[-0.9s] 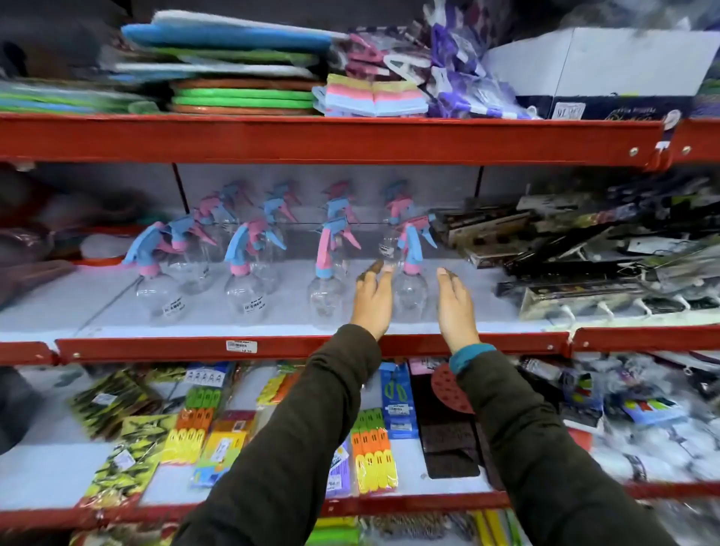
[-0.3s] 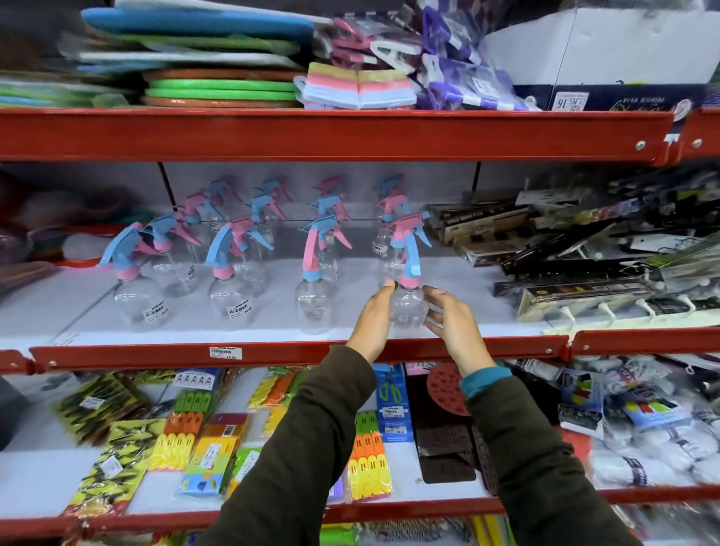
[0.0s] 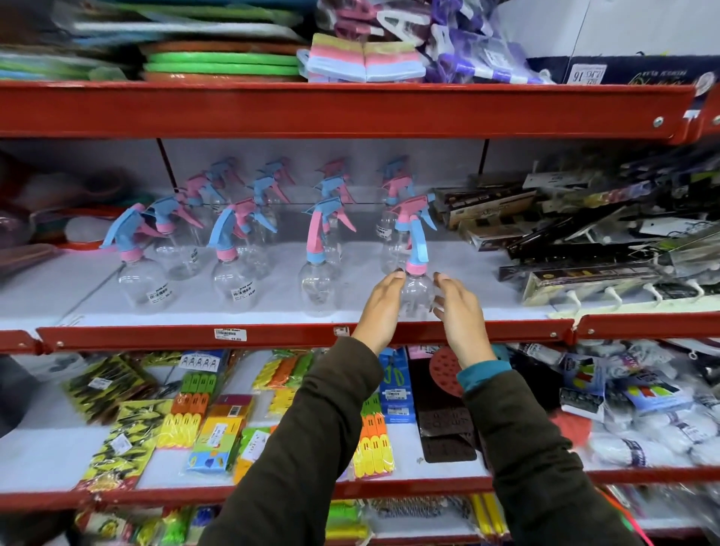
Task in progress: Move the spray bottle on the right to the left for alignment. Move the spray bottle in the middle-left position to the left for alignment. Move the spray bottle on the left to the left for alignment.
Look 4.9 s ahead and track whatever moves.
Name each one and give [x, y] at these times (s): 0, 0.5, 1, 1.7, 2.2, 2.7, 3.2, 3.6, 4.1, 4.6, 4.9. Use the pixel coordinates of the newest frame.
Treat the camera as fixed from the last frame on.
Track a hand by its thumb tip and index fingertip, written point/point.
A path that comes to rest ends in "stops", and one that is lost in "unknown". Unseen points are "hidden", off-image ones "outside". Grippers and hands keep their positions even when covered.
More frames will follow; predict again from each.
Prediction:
clear spray bottle with blue head: [232, 268] [232, 268] [232, 268] [232, 268] [221, 272] [217, 284] [208, 284] stops
clear spray bottle with blue head: [138, 269] [138, 269] [138, 269] [138, 269] [138, 269] [138, 269] [138, 269] [131, 275] [115, 284] stops
left hand: [409, 272]/[408, 271] [301, 284]/[299, 262] [294, 263]/[317, 261] [222, 272]/[207, 251] [186, 253]/[221, 258] [180, 261]/[220, 270] [81, 272]/[89, 253] [78, 254]/[124, 265] [40, 266]/[108, 271] [51, 262]/[122, 276] [50, 262]/[127, 276]
right hand: [441, 279]/[427, 274] [372, 282]/[360, 270] [330, 274]/[323, 268] [274, 287]/[274, 279] [227, 267]/[227, 263] [229, 281]/[235, 272] [135, 282]/[138, 270] [130, 272]/[137, 270] [108, 271]/[130, 271] [111, 293]/[130, 287] [124, 299]/[133, 288]

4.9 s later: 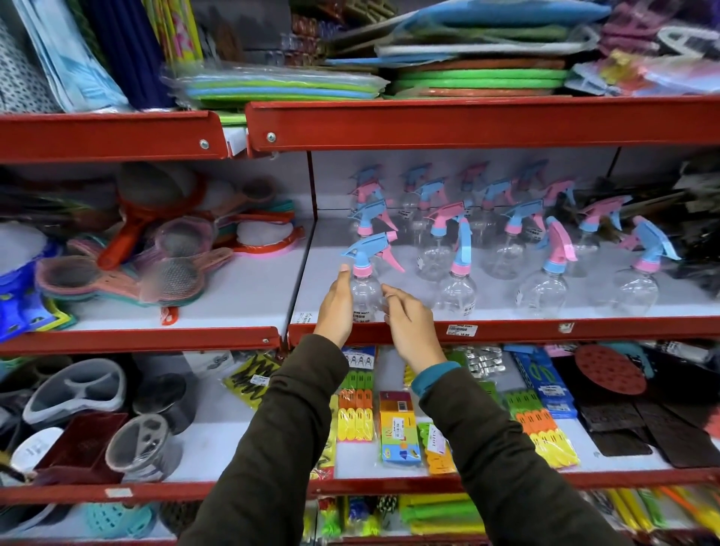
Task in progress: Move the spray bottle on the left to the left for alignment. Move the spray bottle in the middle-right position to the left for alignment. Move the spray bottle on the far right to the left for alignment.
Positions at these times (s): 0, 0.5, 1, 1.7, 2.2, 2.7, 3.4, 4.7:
left hand: [347, 262]/[366, 275] [356, 281]/[342, 270] [455, 287]/[440, 277] [441, 274]/[446, 280] [447, 278]/[438, 265] [566, 288]/[540, 275] [552, 296]/[524, 275] [693, 282]/[637, 279]
right hand: [391, 296]/[380, 286] [420, 303]/[402, 289] [476, 283]/[463, 274] [489, 296]/[473, 285] [520, 296]/[497, 289] [582, 279]/[563, 270] [580, 289]/[567, 275] [679, 277]/[654, 271]

